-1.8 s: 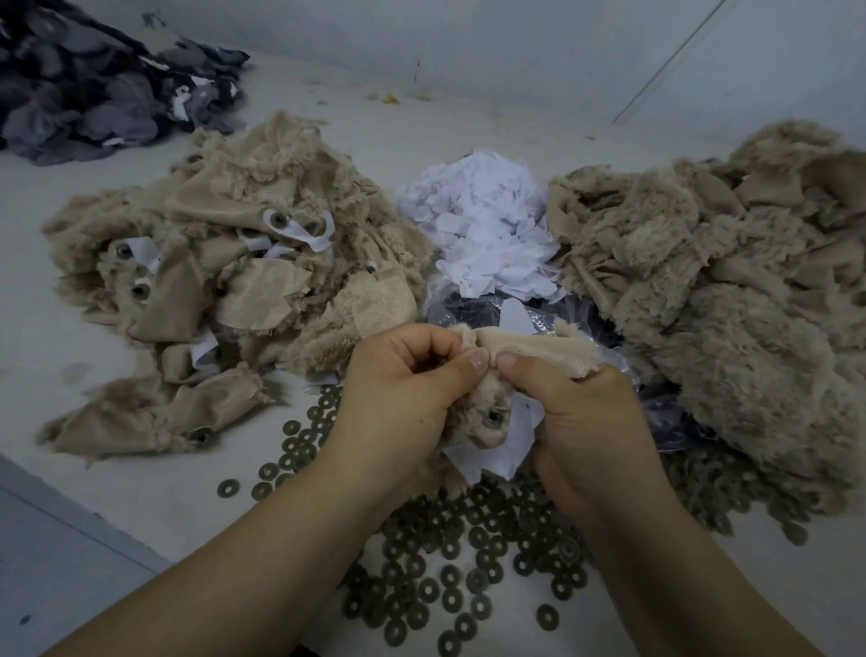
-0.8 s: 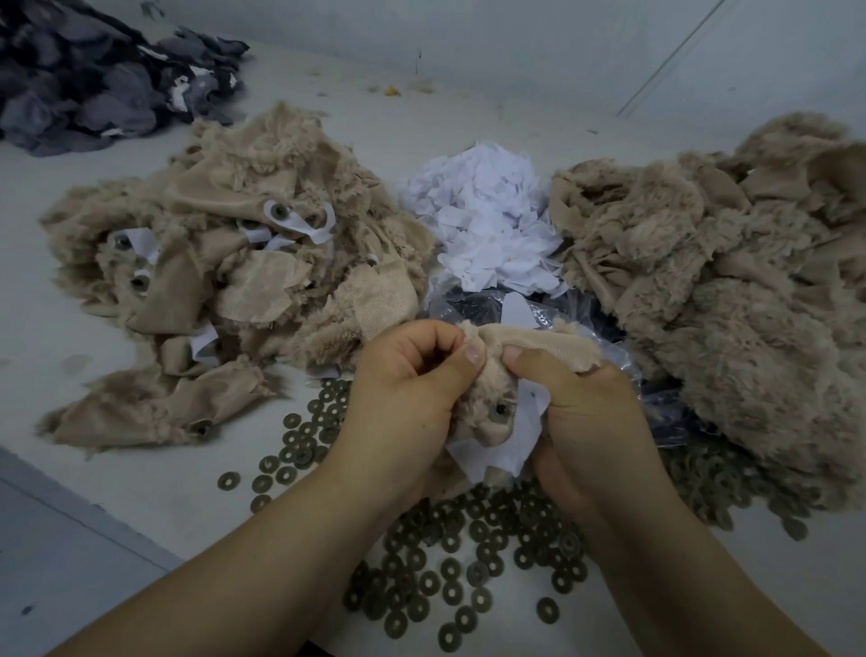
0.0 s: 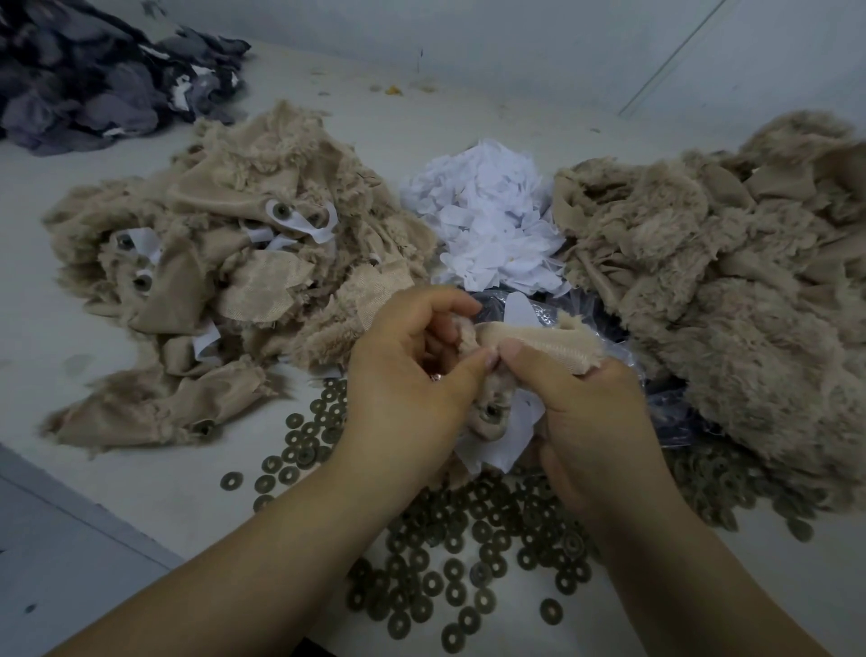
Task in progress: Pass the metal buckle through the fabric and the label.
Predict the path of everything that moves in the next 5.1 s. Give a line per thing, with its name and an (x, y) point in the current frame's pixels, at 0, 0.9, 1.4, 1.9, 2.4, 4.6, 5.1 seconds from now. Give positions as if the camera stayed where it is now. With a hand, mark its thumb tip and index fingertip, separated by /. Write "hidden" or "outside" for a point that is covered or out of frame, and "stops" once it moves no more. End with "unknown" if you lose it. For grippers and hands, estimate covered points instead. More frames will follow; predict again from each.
tan plush fabric piece with eyelet: (511, 377) (521, 384) (501, 384) (504, 383) (513, 387) (492, 379) (499, 367)
white fabric label: (507, 440) (510, 449) (507, 440) (512, 440) (513, 434) (503, 409) (501, 432)
left hand: (491, 348)/(489, 321) (498, 368)/(502, 356) (482, 346)/(491, 356) (488, 345)/(491, 354) (497, 339)/(487, 362) (466, 330)/(475, 353) (481, 350)/(485, 369)
right hand: (502, 342)/(497, 348) (510, 350)/(508, 339) (505, 340)/(463, 342) (513, 333)/(462, 343) (503, 348)/(481, 352) unknown

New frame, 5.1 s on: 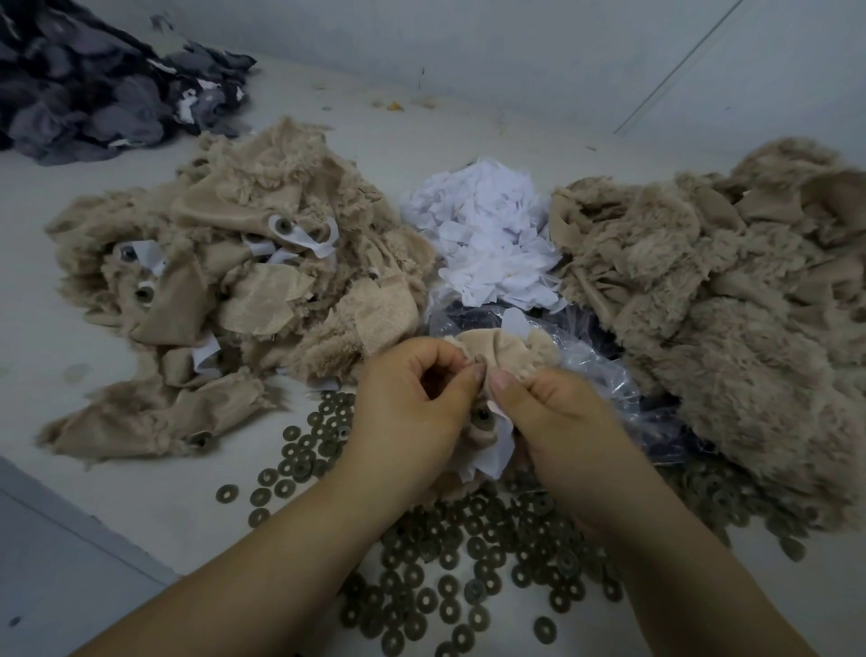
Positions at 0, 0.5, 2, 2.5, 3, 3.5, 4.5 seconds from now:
tan plush fabric piece with eyelet: (495, 382) (484, 388) (508, 391) (510, 392) (507, 397) (506, 395) (515, 400)
white fabric label: (497, 447) (495, 420) (477, 431) (479, 434) (472, 435) (508, 452) (510, 457)
left hand: (477, 365)/(481, 384) (453, 343)/(461, 363) (464, 349)/(473, 369) (474, 353)/(480, 373) (471, 357)/(468, 376) (481, 371)/(483, 386) (483, 405)/(517, 388)
right hand: (485, 360)/(486, 417) (502, 380)/(459, 358) (522, 364)/(506, 342) (502, 376)/(485, 362) (531, 345)/(498, 354) (497, 366)/(501, 372) (493, 372)/(501, 405)

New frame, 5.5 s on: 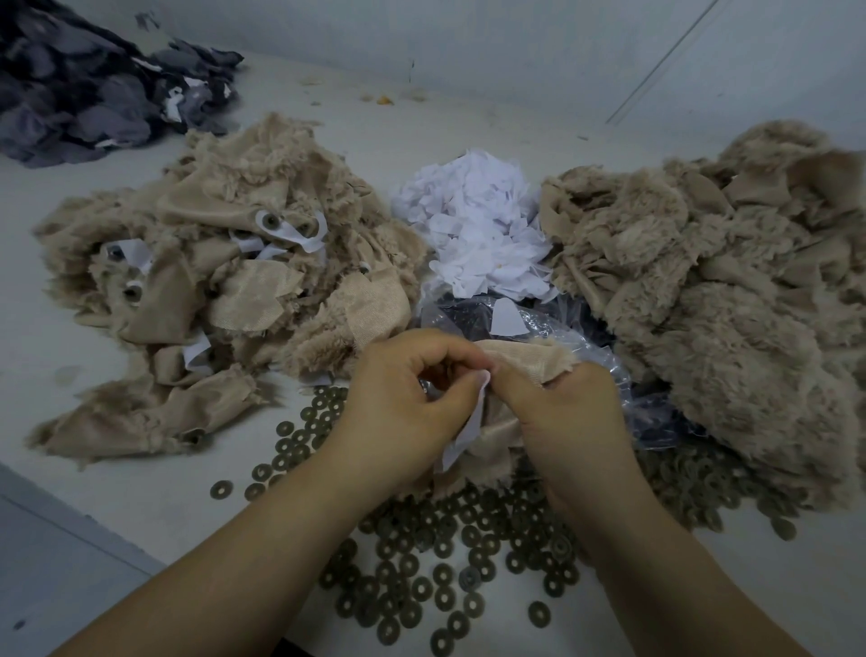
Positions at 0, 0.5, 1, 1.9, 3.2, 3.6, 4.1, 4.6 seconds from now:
white fabric label: (467, 427) (478, 384) (481, 385) (476, 413) (470, 421) (466, 422) (470, 418) (473, 412)
left hand: (479, 371)/(494, 361) (476, 359)/(480, 367) (472, 362)/(482, 367) (478, 377)/(484, 364) (480, 378)/(480, 357) (477, 378)/(486, 356) (472, 368)/(468, 353) (461, 370)/(477, 373)

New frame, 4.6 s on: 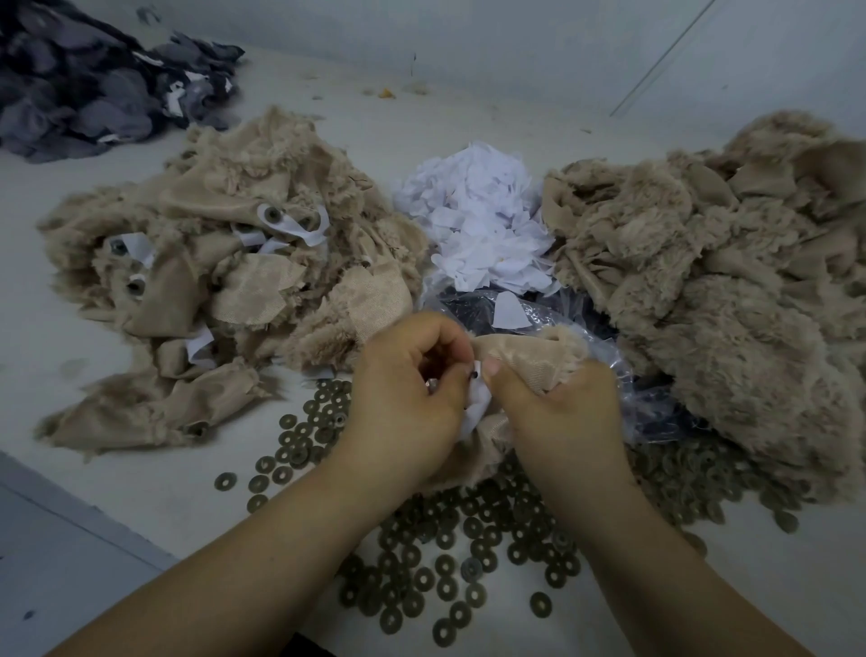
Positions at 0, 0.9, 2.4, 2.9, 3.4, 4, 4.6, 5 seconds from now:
tan plush fabric piece with eyelet: (501, 406) (500, 406) hidden (449, 402) (457, 447) (454, 448) (440, 446) (465, 450)
white fabric label: (475, 404) (472, 416) hidden (419, 404) (452, 429) (448, 420) (440, 412) (455, 409)
small metal ring buckle: hidden hidden hidden hidden hidden (441, 371) (446, 360) (470, 348)
right hand: (489, 357)/(482, 377) (482, 370)/(489, 332) (457, 471)/(471, 455) (442, 453)/(442, 418) (466, 376)/(456, 365) (450, 373)/(441, 351) (446, 380)/(461, 355) (471, 360)/(481, 340)

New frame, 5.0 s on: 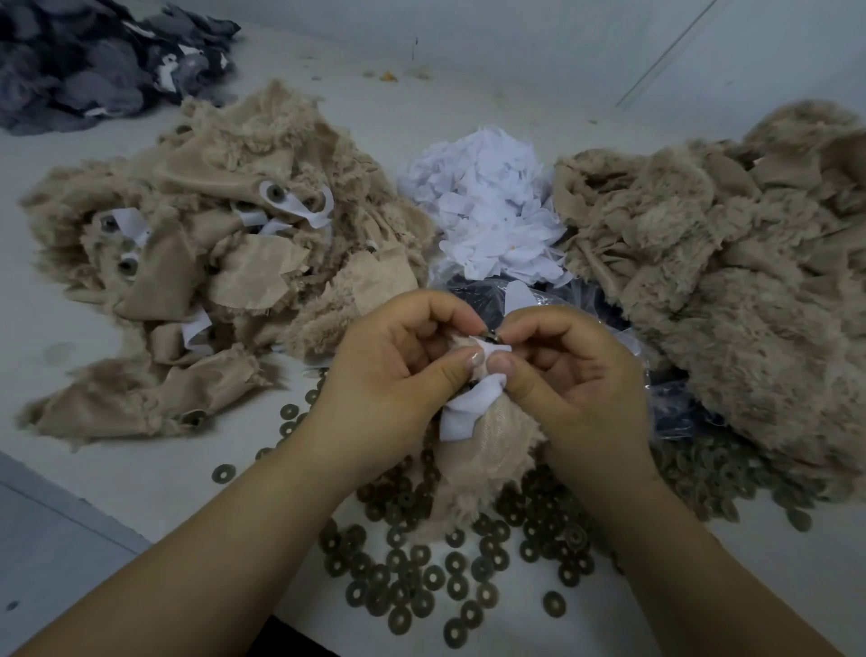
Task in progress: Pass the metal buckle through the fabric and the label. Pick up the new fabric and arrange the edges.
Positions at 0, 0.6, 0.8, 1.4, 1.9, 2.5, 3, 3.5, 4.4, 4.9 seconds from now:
tan plush fabric piece with eyelet: (484, 444) (495, 445) (494, 450) (505, 450) (506, 441) (505, 437) (470, 403) (473, 360) (360, 269) (380, 295)
white fabric label: (474, 401) (491, 398) (490, 401) (497, 400) (498, 397) (497, 391) (496, 365) (493, 324) hidden hidden
small metal ring buckle: (491, 337) (508, 337) (504, 338) hidden hidden hidden (480, 305) (486, 279) hidden hidden
tan furry fabric piece: hidden hidden hidden hidden hidden hidden hidden hidden (636, 291) (676, 292)
left hand: (481, 353)/(487, 336) (491, 357)/(504, 340) (490, 353)/(498, 349) (488, 344)/(490, 349) (478, 335)/(504, 316) (486, 327)/(500, 316) (450, 308)/(453, 278) (448, 328)/(494, 249) (376, 283)/(385, 269) (581, 338)/(574, 337)
right hand: (492, 350)/(503, 329) (516, 346)/(517, 333) (512, 347)/(511, 339) (513, 342)/(512, 346) (514, 342)/(520, 328) (517, 338)/(521, 337) (502, 347)/(472, 337) (441, 387)/(464, 284) (431, 361)/(419, 328) (647, 328)/(669, 274)

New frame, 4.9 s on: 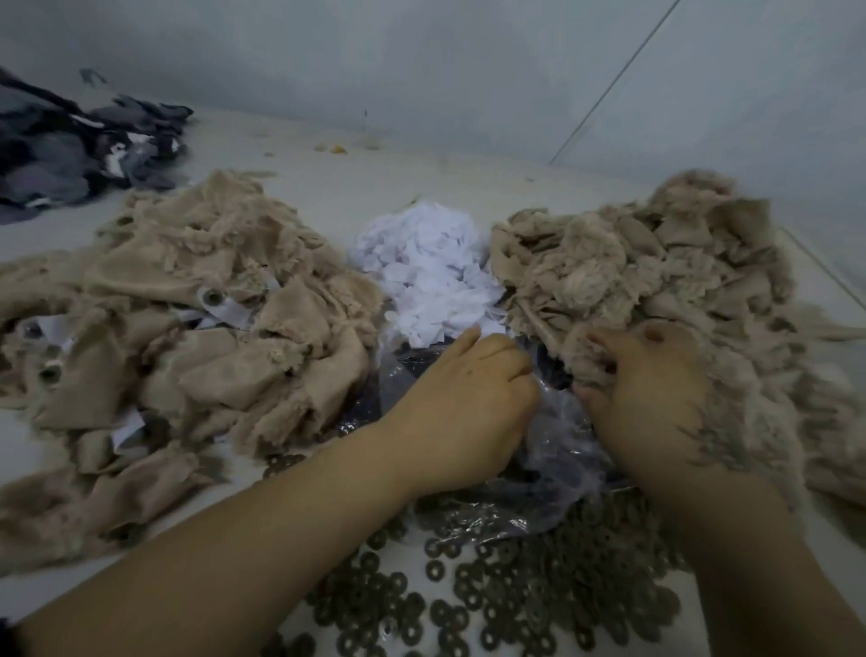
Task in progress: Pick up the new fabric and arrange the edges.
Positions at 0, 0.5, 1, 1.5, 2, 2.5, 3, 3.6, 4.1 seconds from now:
tan furry fabric piece: (602, 352) (652, 343) (647, 353) (555, 344) (514, 347) (476, 401) (486, 462) (395, 460) (399, 459)
small tan furry fabric piece: hidden hidden hidden hidden hidden (538, 358) (574, 376) (622, 400) (622, 400)
left hand: (523, 403)/(518, 400) (553, 405)/(541, 406) (527, 383)/(551, 385) (535, 339)/(552, 326) (501, 323)/(528, 308) (429, 320)/(454, 309) (466, 325)/(472, 337) (370, 337)/(365, 350) (339, 360)/(351, 385)
right hand: (585, 384)/(599, 331) (580, 367)/(585, 372) (523, 359)/(515, 333) (525, 376)/(571, 275) (560, 390)/(556, 335) (582, 386)/(584, 383) unknown

